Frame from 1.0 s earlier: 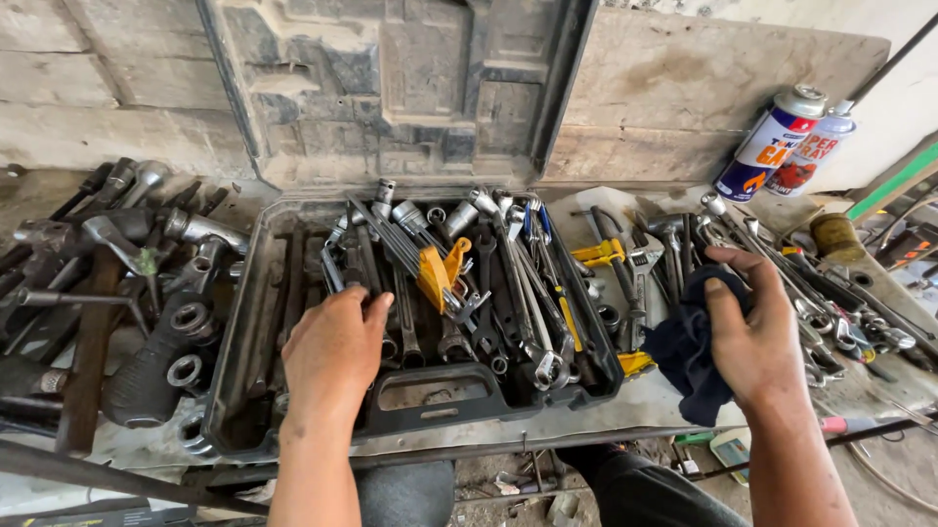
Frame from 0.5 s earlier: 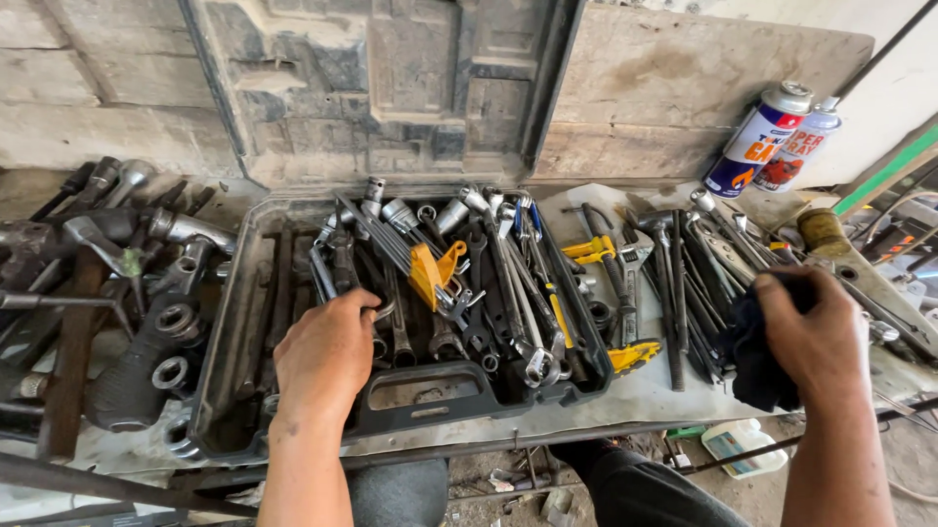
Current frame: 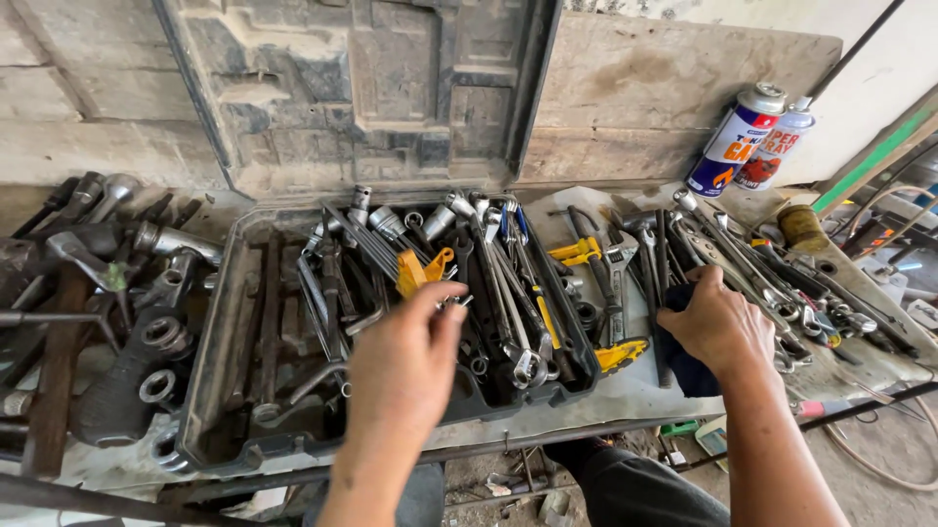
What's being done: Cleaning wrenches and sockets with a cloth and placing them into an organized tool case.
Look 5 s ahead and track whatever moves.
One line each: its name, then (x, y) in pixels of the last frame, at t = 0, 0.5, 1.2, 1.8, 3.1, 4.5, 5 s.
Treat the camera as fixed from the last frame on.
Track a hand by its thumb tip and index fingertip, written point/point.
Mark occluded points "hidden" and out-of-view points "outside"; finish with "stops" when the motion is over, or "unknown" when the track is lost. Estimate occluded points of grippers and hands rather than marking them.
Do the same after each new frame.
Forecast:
dark navy cloth: (686, 348) (707, 334) (581, 422) (563, 356) (677, 357) (699, 362) (613, 396)
long dark steel socket wrench: (663, 271) (691, 246) (497, 290) (557, 357) (270, 299) (259, 335) (259, 335)
shiny silver socket wrench: hidden hidden hidden hidden hidden (693, 263) (471, 274)
left hand: (457, 313)/(453, 294) (558, 348)/(560, 325) (540, 325)/(560, 326) (552, 360)/(551, 352) (293, 320)/(292, 277) (544, 346)/(547, 301) (514, 333)/(537, 354)
right hand: (658, 314)/(697, 276) (679, 307)/(718, 258) (545, 375)/(559, 354) (581, 316)/(579, 310) (693, 275)/(693, 288) (706, 290)/(716, 289) (627, 346)/(608, 340)

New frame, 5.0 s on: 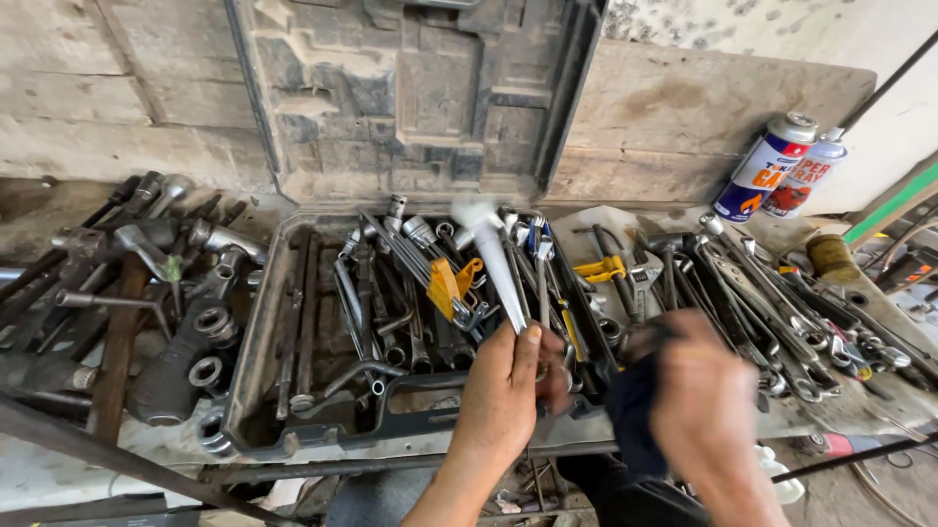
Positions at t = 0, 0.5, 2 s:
dark navy cloth: (636, 403) (617, 337) (717, 336)
shiny silver socket wrench: (501, 278) (614, 383) (323, 280)
left hand: (540, 337)/(562, 359) (606, 412)/(589, 425) (403, 312)/(401, 269)
right hand: (652, 354)/(633, 348) (633, 322)/(634, 325) (737, 292)/(748, 299)

